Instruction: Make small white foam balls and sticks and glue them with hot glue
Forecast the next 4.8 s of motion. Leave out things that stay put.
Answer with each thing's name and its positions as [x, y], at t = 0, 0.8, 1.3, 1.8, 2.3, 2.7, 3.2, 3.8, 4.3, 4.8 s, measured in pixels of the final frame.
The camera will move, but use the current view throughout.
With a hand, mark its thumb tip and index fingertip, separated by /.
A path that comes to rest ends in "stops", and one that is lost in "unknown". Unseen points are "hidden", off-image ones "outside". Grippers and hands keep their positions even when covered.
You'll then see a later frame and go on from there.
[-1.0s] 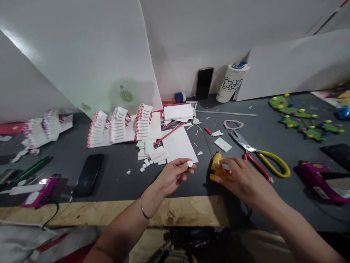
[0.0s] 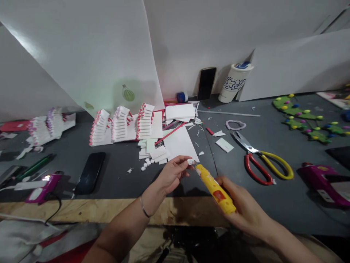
yellow hot glue gun: [217, 191] [215, 193] [217, 190] [220, 194] [218, 170] [219, 162] stops
small round white foam piece: [190, 161] [190, 163] [189, 162] [190, 162] [192, 164] [195, 168] [195, 168] [201, 179] [201, 180] [202, 182]
left hand: [191, 164]/[190, 161] [192, 164]/[191, 162] [191, 164]/[191, 162] [191, 162]/[190, 161] [192, 164]/[193, 163] [197, 168]/[195, 167] [196, 167]/[194, 168] [207, 191]/[205, 174] [208, 195]/[206, 175] [208, 193]/[208, 178]
right hand: [218, 202]/[218, 198] [216, 198]/[221, 202] [219, 197]/[225, 201] [220, 199]/[228, 203] [224, 179]/[224, 170] [217, 183]/[196, 169] [209, 188]/[197, 184] [205, 179]/[204, 173] stops

